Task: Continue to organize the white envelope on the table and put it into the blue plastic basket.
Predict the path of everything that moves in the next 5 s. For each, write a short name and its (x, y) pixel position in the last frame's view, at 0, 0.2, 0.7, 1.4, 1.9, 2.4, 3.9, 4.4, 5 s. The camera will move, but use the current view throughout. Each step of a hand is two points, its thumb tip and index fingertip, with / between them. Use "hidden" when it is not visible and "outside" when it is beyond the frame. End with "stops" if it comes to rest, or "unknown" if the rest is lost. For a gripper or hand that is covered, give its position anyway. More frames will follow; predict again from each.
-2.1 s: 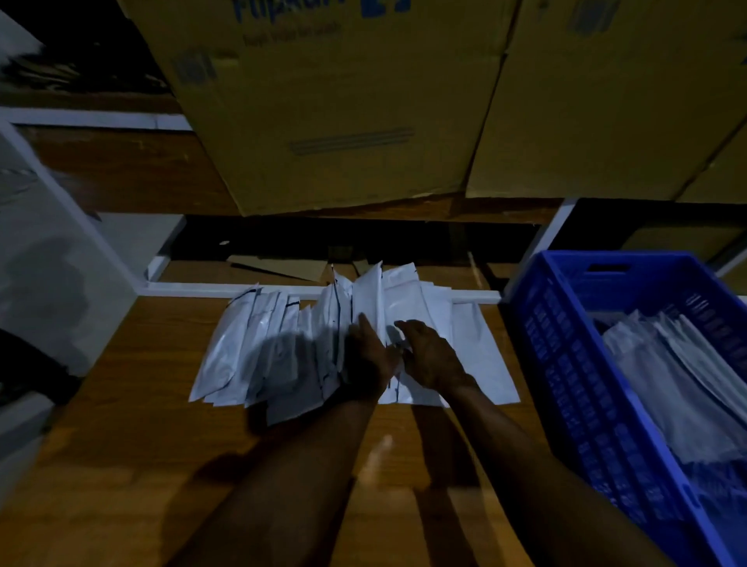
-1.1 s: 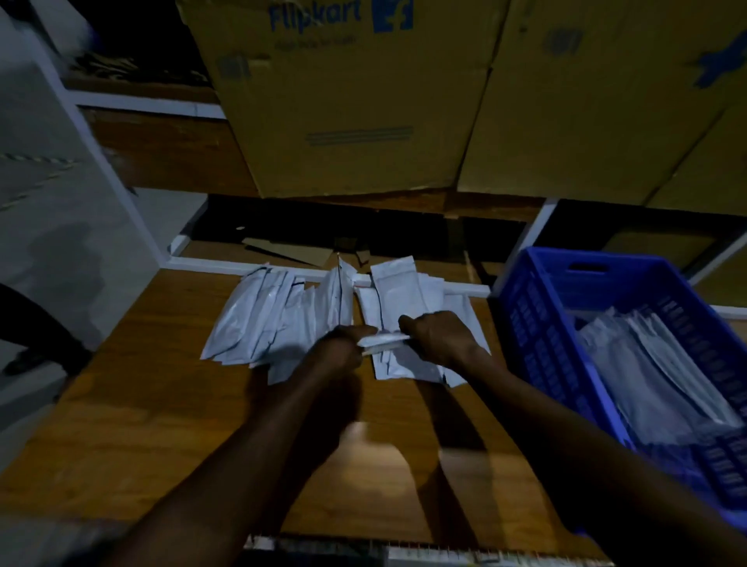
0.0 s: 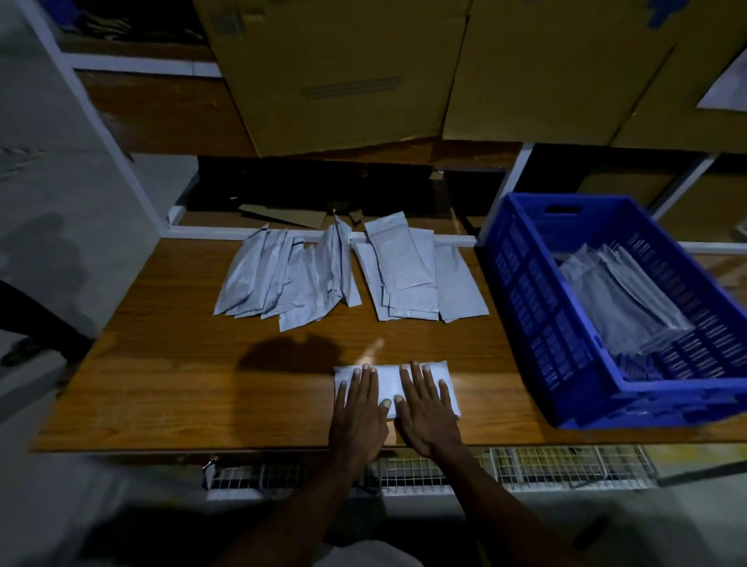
left hand: (385, 404)/(371, 386) (383, 405)/(371, 382) (384, 404)/(370, 377) (384, 399)/(371, 366) (366, 399)/(369, 359) (363, 383)/(372, 371) (384, 401)/(370, 376) (369, 399)/(372, 363) (374, 384)/(378, 356)
right hand: (400, 395)/(405, 365) (401, 396)/(405, 365) (399, 397)/(406, 366) (401, 396)/(404, 361) (406, 398)/(404, 364) (413, 397)/(414, 381) (394, 394)/(402, 367) (402, 397)/(403, 366) (416, 390)/(414, 369)

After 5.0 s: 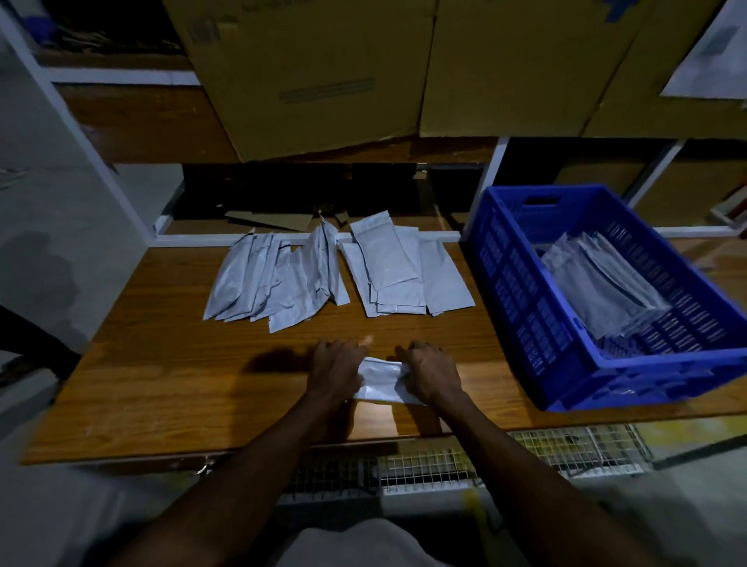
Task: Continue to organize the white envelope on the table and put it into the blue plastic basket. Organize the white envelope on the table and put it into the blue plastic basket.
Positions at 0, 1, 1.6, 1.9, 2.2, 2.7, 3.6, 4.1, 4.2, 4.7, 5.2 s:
white envelope: (383, 381) (466, 285) (589, 277) (586, 285) (577, 287) (563, 294) (572, 290) (581, 282) stops
left hand: (363, 378)/(367, 351) (436, 302)/(452, 264) (579, 261)/(590, 259) (575, 256)/(591, 265) (590, 249)/(583, 254) (565, 262)/(569, 256) (564, 260)/(582, 240) (605, 241)/(596, 220) (601, 243)/(588, 221) (467, 305)/(450, 287) (364, 305)/(347, 294)
right hand: (405, 382)/(402, 361) (499, 312)/(501, 271) (637, 295)/(636, 280) (634, 305)/(628, 300) (613, 299)/(611, 296) (601, 300)/(608, 295) (629, 295)/(626, 277) (621, 268)/(636, 254) (620, 265)/(635, 251) (503, 300)/(505, 279) (386, 313)/(385, 303)

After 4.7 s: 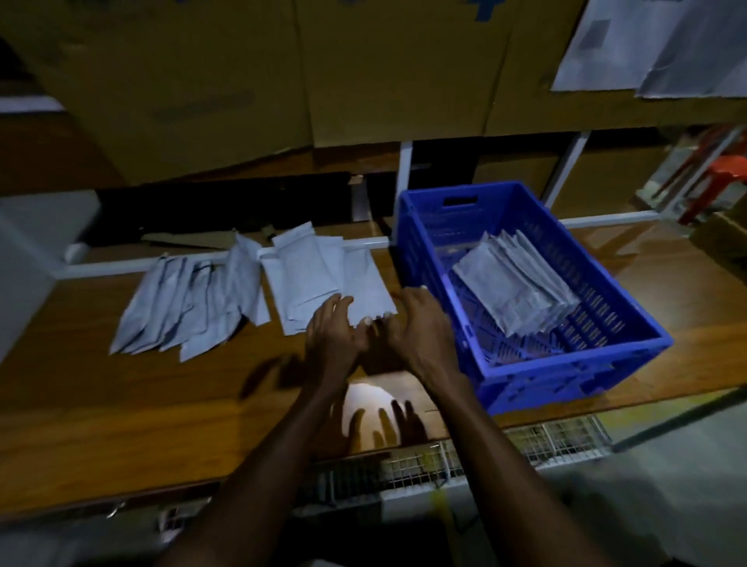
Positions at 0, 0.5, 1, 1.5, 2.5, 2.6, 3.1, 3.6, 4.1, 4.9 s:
white envelope: (305, 263) (305, 263) (305, 260) (306, 260) (316, 369) (319, 390) (314, 409) (318, 409) (318, 408) (312, 414)
left hand: (366, 320)/(351, 302) (268, 327)/(254, 316) (306, 285)/(293, 271) (315, 278)/(292, 263) (272, 409)/(279, 365) (268, 445)/(279, 392) (288, 427)/(278, 392) (288, 428)/(279, 396) (291, 426)/(279, 392) (279, 421)/(284, 389)
right hand: (390, 315)/(395, 292) (287, 334)/(290, 322) (313, 280)/(318, 263) (306, 264)/(304, 253) (310, 389)/(294, 356) (313, 412)/(299, 374) (299, 423)/(306, 388) (307, 421)/(315, 387) (308, 420)/(316, 387) (315, 413)/(311, 389)

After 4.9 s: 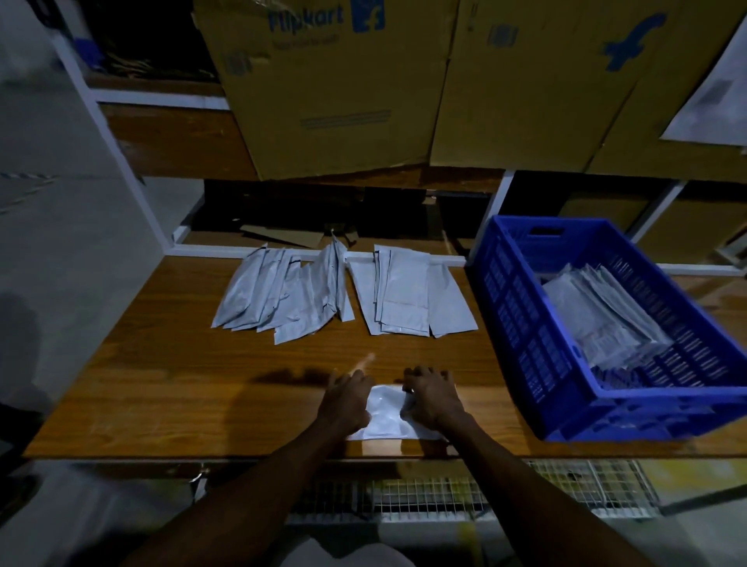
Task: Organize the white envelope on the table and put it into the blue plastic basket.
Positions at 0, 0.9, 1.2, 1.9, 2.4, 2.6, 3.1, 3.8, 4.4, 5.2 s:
white envelope: (390, 413) (392, 405) (391, 409) (390, 409) (389, 410) (391, 406) (392, 397) (436, 332) (588, 285) (581, 315)
left hand: (369, 413)/(374, 383) (382, 408)/(373, 381) (379, 414)/(370, 382) (379, 413)/(371, 381) (378, 439)/(366, 387) (374, 422)/(368, 383) (352, 431)/(369, 395) (385, 345)/(411, 311) (539, 278)/(573, 256) (556, 286)/(565, 294)
right hand: (405, 410)/(401, 387) (399, 404)/(405, 381) (393, 414)/(401, 385) (391, 412)/(400, 385) (394, 438)/(404, 389) (401, 435)/(405, 389) (406, 426)/(398, 385) (463, 354)/(451, 315) (633, 319)/(620, 275) (615, 342)/(608, 336)

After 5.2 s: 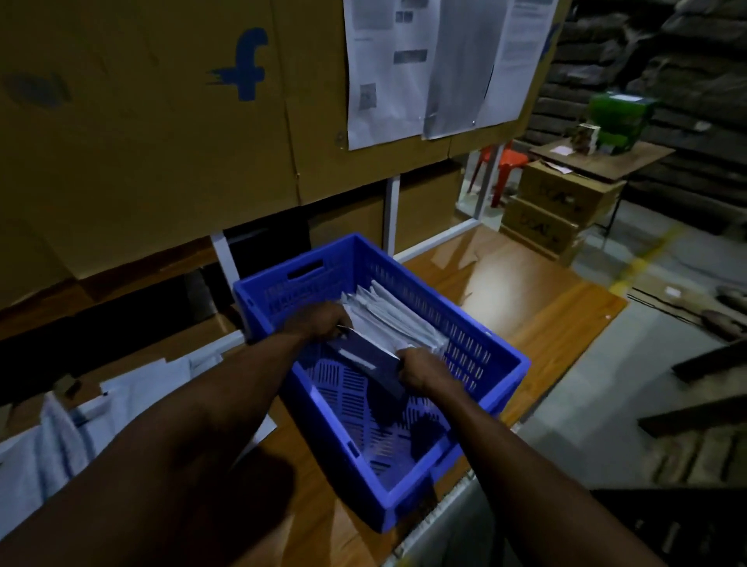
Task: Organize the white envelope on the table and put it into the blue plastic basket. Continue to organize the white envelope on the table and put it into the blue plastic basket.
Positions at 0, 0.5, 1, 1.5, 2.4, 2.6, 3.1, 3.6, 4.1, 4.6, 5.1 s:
white envelope: (149, 387) (149, 387) (149, 387) (149, 387) (149, 387) (149, 387) (149, 387) (149, 387) (172, 419) (173, 415) (184, 421)
left hand: (332, 336)/(345, 337) (336, 337)/(337, 331) (343, 335)/(348, 320) (345, 328)/(345, 313) (359, 305)/(343, 291) (354, 310)/(332, 286) (242, 526)/(207, 502) outside (164, 474)/(135, 457) (182, 475)/(144, 450) (148, 491)/(126, 452)
right hand: (402, 376)/(396, 368) (390, 368)/(395, 363) (401, 366)/(409, 356) (409, 371)/(418, 360) (403, 363)/(421, 357) (385, 355)/(406, 328) (296, 499)/(290, 469) outside/(183, 563) (153, 448)/(165, 422) (146, 438)/(161, 408) (173, 457)/(135, 421)

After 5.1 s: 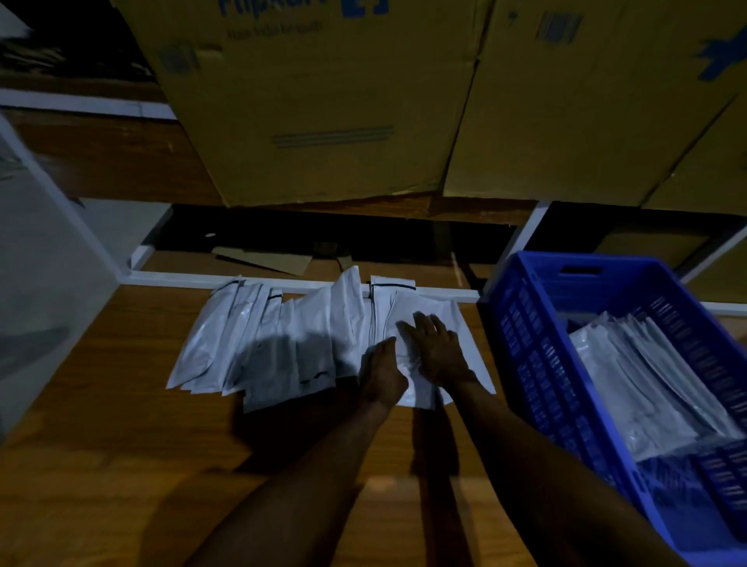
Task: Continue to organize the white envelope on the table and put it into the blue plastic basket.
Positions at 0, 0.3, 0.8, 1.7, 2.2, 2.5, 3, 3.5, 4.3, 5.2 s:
white envelope: (414, 339) (404, 341) (413, 373) (380, 481) (380, 483) (379, 483) (379, 480) (380, 479) (377, 480) (374, 482)
left hand: (396, 377)/(390, 339) (391, 365)/(390, 343) (409, 394)/(409, 359) (366, 529)/(354, 475) (363, 527)/(352, 477) (363, 528)/(351, 479) (366, 524)/(352, 474) (345, 507)/(355, 452) (335, 538)/(345, 520) (354, 531)/(345, 477)
right hand: (418, 365)/(405, 321) (426, 347)/(401, 323) (432, 387)/(415, 357) (388, 522)/(397, 473) (391, 524)/(400, 473) (389, 521)/(400, 472) (388, 517)/(399, 469) (404, 513)/(402, 460) (398, 554)/(405, 525) (390, 535)/(402, 482)

